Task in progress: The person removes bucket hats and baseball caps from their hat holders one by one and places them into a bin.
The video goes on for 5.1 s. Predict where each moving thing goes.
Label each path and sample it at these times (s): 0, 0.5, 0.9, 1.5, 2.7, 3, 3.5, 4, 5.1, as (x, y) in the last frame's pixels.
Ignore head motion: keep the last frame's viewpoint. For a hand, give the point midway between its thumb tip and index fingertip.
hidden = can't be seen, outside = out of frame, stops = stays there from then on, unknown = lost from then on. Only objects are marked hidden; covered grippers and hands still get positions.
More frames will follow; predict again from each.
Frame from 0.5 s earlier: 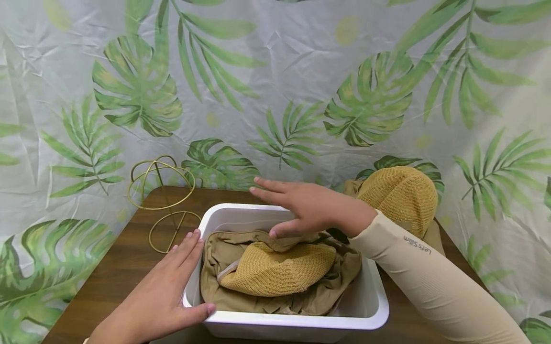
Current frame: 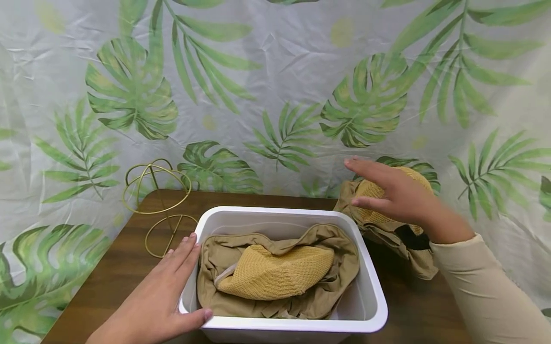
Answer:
yellow knit bucket hat with tan brim and bow: (390, 216) (390, 216) (390, 216) (391, 209) (387, 208) (388, 208) (393, 202) (400, 191) (407, 180)
right hand: (351, 184) (403, 175) (413, 172) (404, 175) (404, 175) (406, 174) (414, 166) (425, 155) (425, 140)

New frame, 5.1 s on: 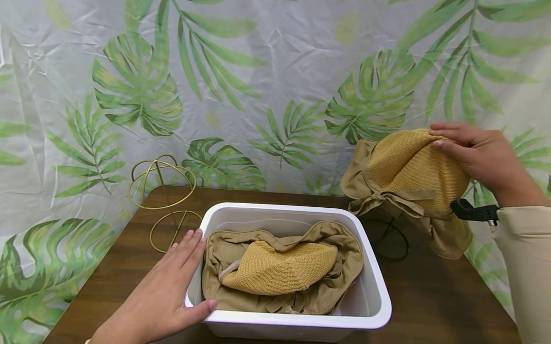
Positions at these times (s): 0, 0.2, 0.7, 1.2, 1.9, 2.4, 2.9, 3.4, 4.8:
yellow knit bucket hat with tan brim and bow: (412, 182) (406, 186) (401, 184) (398, 185) (403, 179) (402, 184) (409, 193) (405, 179) (294, 209)
right hand: (432, 139) (424, 145) (421, 141) (418, 143) (429, 136) (432, 139) (443, 147) (447, 130) (318, 157)

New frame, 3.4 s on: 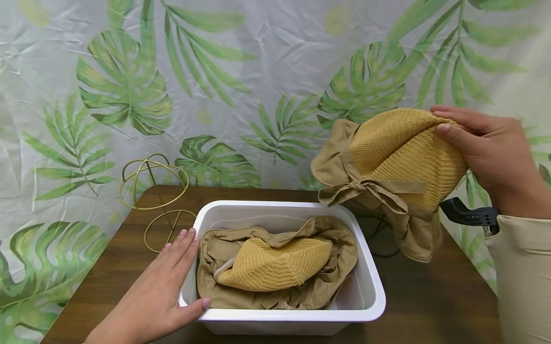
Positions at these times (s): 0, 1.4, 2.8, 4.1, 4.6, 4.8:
yellow knit bucket hat with tan brim and bow: (397, 172) (287, 206) (271, 244) (270, 250) stops
right hand: (437, 122) (310, 153) (284, 243) (269, 264) (266, 267) (269, 264)

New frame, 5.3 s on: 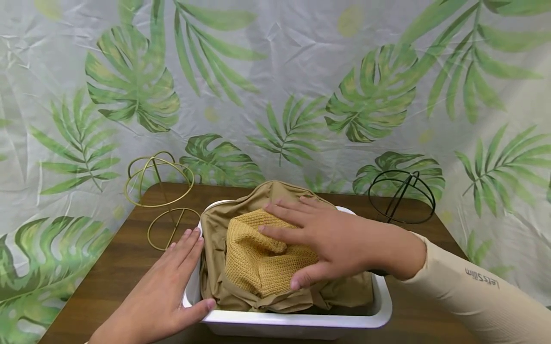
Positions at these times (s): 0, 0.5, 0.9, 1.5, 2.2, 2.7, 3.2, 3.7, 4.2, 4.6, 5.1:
yellow knit bucket hat with tan brim and bow: (274, 253) (274, 252) (272, 249) (272, 256) (272, 264) (272, 264) (272, 264) (274, 261) (274, 263) stops
right hand: (278, 256) (256, 279) (259, 263) unknown

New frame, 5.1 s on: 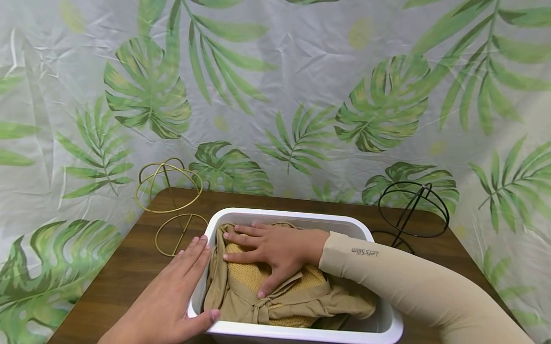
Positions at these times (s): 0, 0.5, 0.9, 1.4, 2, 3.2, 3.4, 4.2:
right hand: (246, 274) (245, 282) (245, 283) (249, 251) (298, 235) (305, 291) (302, 292) (300, 291)

